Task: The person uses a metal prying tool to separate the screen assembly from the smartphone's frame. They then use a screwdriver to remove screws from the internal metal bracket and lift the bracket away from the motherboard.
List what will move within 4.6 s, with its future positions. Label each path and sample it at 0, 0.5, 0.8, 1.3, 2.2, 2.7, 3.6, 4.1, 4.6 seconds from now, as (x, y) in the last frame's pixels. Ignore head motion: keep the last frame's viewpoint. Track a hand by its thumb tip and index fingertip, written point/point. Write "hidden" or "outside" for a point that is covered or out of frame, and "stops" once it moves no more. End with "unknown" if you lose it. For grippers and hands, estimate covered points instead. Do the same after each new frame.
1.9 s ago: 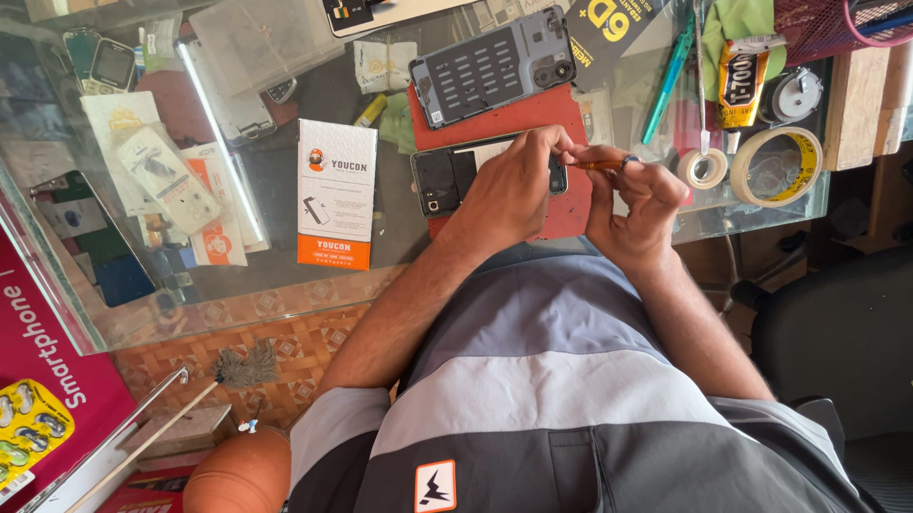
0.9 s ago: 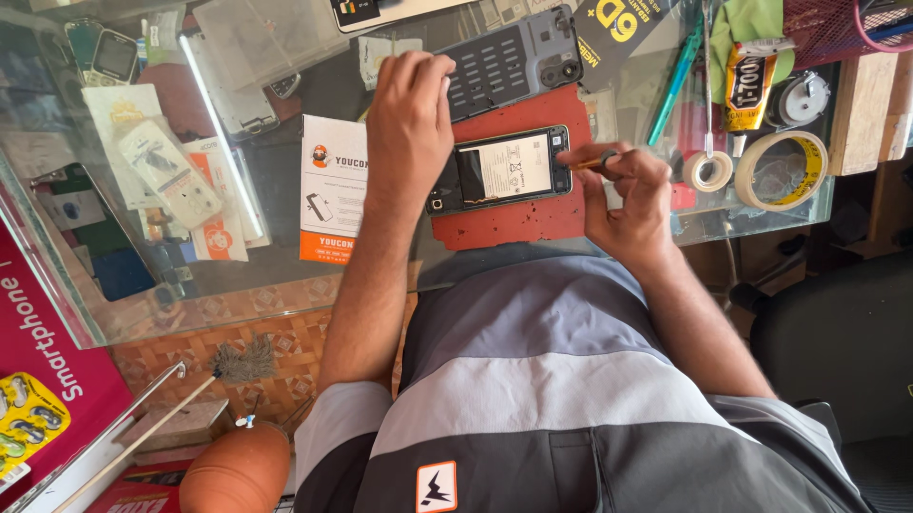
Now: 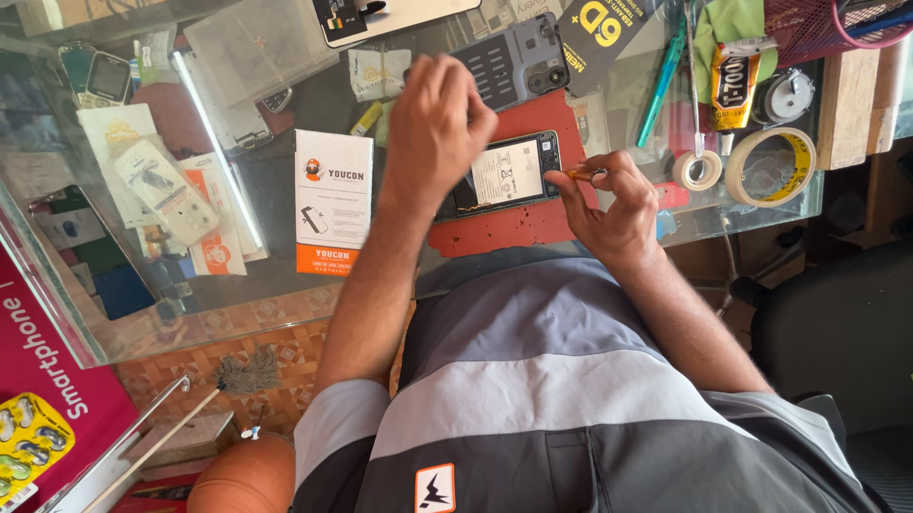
orange precision screwdriver: (579, 175) (598, 174) (603, 194) (588, 189) (568, 134) stops
left hand: (471, 96)/(464, 96) (538, 186)/(521, 161) (543, 192)/(520, 166) (547, 181)/(523, 156) (513, 154)/(521, 111) (438, 101)/(439, 87) (469, 106)/(465, 109) (519, 159)/(503, 142) (519, 156)/(503, 144)
right hand: (556, 170)/(605, 168) (572, 178)/(638, 171) (575, 195)/(649, 198) (577, 192)/(621, 194) (546, 137)/(597, 128) (554, 132)/(595, 116) (541, 141)/(588, 126) (553, 127)/(595, 116) (556, 133)/(593, 127)

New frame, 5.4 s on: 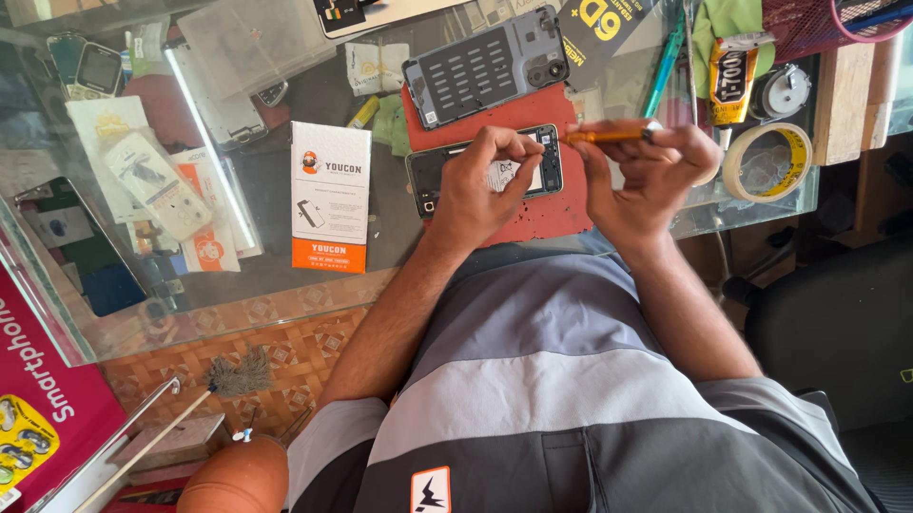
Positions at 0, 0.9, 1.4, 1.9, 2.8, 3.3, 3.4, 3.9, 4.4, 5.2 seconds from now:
orange precision screwdriver: (605, 135) (587, 188) (582, 189) (581, 197) (574, 190) (582, 187) (577, 184) (584, 190) (610, 183) (571, 201)
left hand: (535, 158)/(512, 152) (552, 187)/(535, 164) (534, 195)/(549, 170) (527, 189)/(541, 167) (460, 109)/(454, 105) (500, 144)/(495, 140) (507, 154)/(502, 146) (512, 163)/(500, 153) (531, 180)/(507, 157) (542, 188)/(520, 160)
right hand: (586, 147)/(648, 138) (582, 192)/(619, 195) (580, 194)/(611, 189) (564, 202)/(613, 195) (557, 205)/(597, 193) (555, 197)/(608, 189) (561, 197)/(601, 185) (559, 196)/(607, 190) (584, 189)/(651, 186) (562, 200)/(595, 204)

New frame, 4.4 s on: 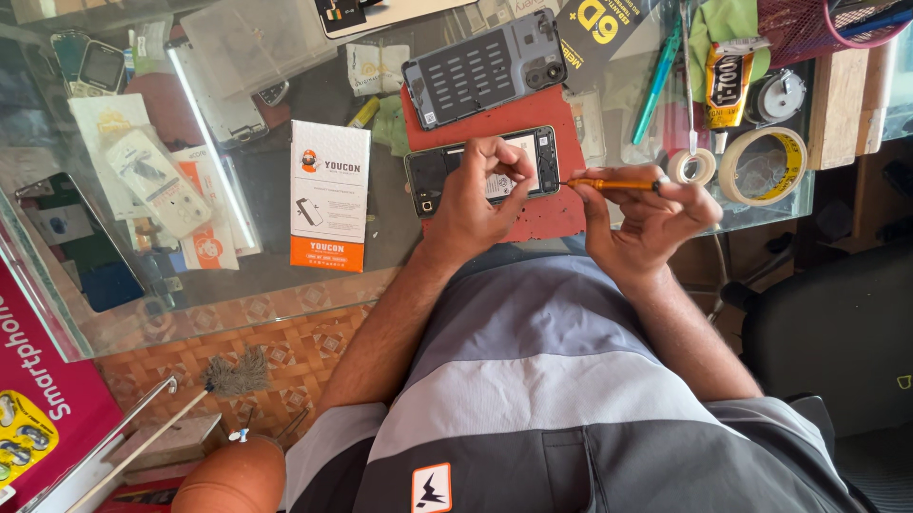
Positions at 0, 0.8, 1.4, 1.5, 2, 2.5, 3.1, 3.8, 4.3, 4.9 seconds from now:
orange precision screwdriver: (611, 184) (572, 201) (570, 155) (569, 156) (565, 160) (574, 156) (564, 149) (570, 147) (625, 149) (586, 199)
left hand: (532, 180)/(509, 157) (543, 188)/(521, 160) (514, 179)/(528, 135) (514, 176)/(527, 134) (544, 217)/(528, 144) (497, 164)/(500, 135) (472, 91)/(464, 92) (500, 140)/(491, 127) (520, 174)/(491, 135) (541, 191)/(511, 150)
right hand: (584, 190)/(651, 187) (563, 200)/(595, 204) (566, 163)/(594, 156) (561, 160)/(594, 156) (545, 165)/(595, 150) (539, 157)/(601, 147) (548, 157)/(589, 148) (552, 152)/(594, 139) (595, 149)/(666, 152) (566, 199)/(622, 209)

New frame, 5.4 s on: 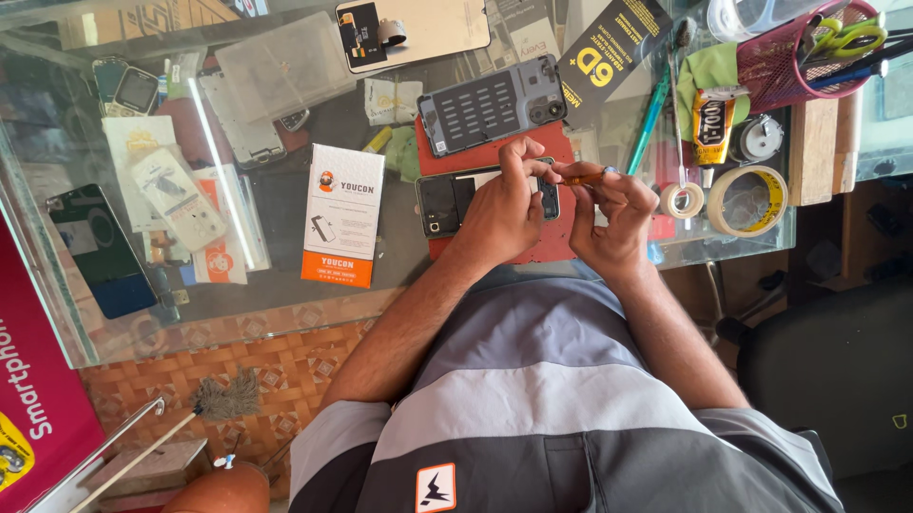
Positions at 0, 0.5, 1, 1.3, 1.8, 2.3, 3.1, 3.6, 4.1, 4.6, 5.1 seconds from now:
orange precision screwdriver: (581, 180) (575, 182) (585, 174) (580, 181) (579, 173) (597, 186) (497, 195) (463, 190) (470, 192) (461, 192) (462, 196)
left hand: (536, 196)/(531, 147) (529, 186)/(522, 143) (499, 107)/(497, 100) (508, 112)/(501, 104) (522, 139)/(517, 131) (532, 191)/(512, 167) (476, 192)/(443, 176) (443, 211)/(428, 177) (449, 217)/(431, 180) (452, 239)/(413, 166) (453, 239)/(411, 169)
right hand: (580, 186)/(605, 177) (559, 183)/(605, 177) (566, 172)/(608, 162) (556, 179)/(602, 170) (572, 180)/(602, 168) (573, 191)/(633, 188) (496, 202)/(515, 197) (477, 191)/(477, 183) (465, 200)/(481, 184) (458, 201)/(462, 184) (454, 213)/(468, 191)

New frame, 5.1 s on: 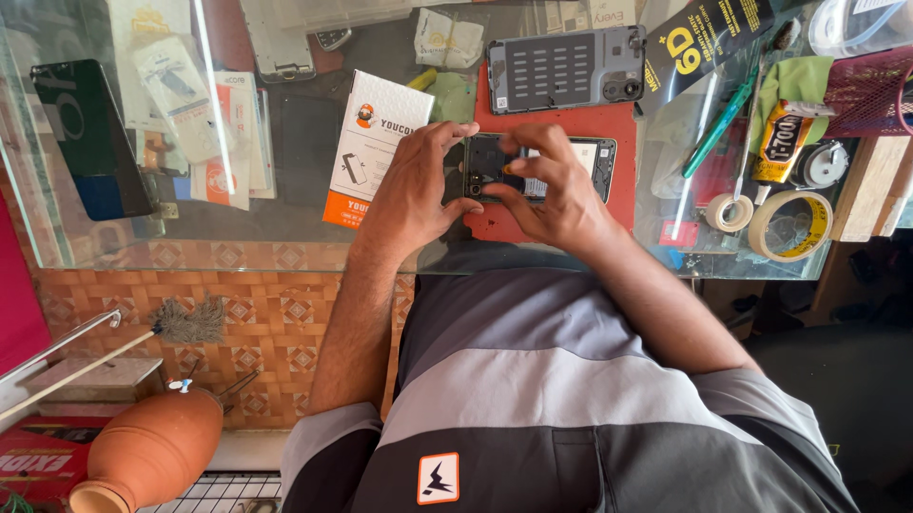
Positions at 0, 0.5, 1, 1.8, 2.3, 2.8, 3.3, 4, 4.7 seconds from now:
orange precision screwdriver: (511, 168) (514, 169) (554, 156) (750, 179) (712, 183) (613, 201) (592, 206) (566, 185) (557, 148)
left hand: (485, 212)/(461, 127) (487, 211)/(462, 129) (493, 213)/(477, 131) (523, 106)/(528, 100) (526, 117)/(523, 112) (535, 187)/(512, 172) (536, 193)/(510, 175) (533, 178)/(508, 159) (515, 162)/(518, 127)
right hand: (494, 184)/(522, 164) (500, 175)/(524, 157) (542, 163)/(591, 140) (708, 168)/(807, 187) (673, 181)/(762, 189) (585, 199)/(664, 209) (565, 203)/(638, 215) (553, 190)/(589, 184) (550, 152)/(590, 140)

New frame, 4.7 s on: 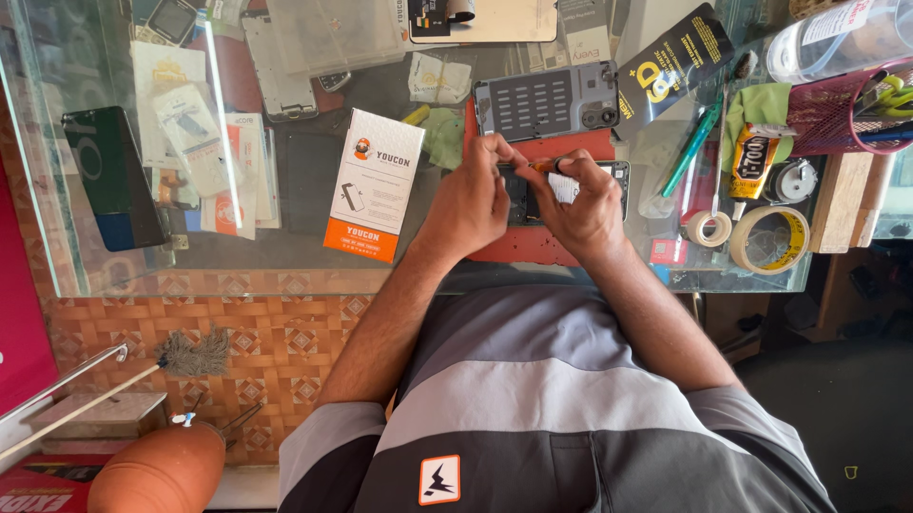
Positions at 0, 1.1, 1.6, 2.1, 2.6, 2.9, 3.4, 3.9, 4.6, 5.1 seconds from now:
orange precision screwdriver: (539, 165) (555, 170) (541, 163) (538, 162) (560, 197) (546, 207) (527, 198) (550, 177) (512, 167) (510, 163)
left hand: (502, 179)/(502, 148) (543, 100)/(541, 85) (487, 148)/(468, 122) (486, 198)/(453, 167) (505, 207)/(466, 178) (507, 207)/(470, 181) (507, 208)/(477, 175) (498, 202)/(492, 163) (476, 195)/(463, 156) (474, 191)/(462, 152)
right hand: (533, 169)/(568, 156) (538, 167)/(574, 157) (531, 179)/(557, 167) (529, 175)/(556, 158) (535, 199)/(596, 195) (526, 209)/(585, 207) (531, 203)/(549, 196) (548, 182)/(576, 179) (520, 173)/(532, 161) (518, 171)/(531, 160)

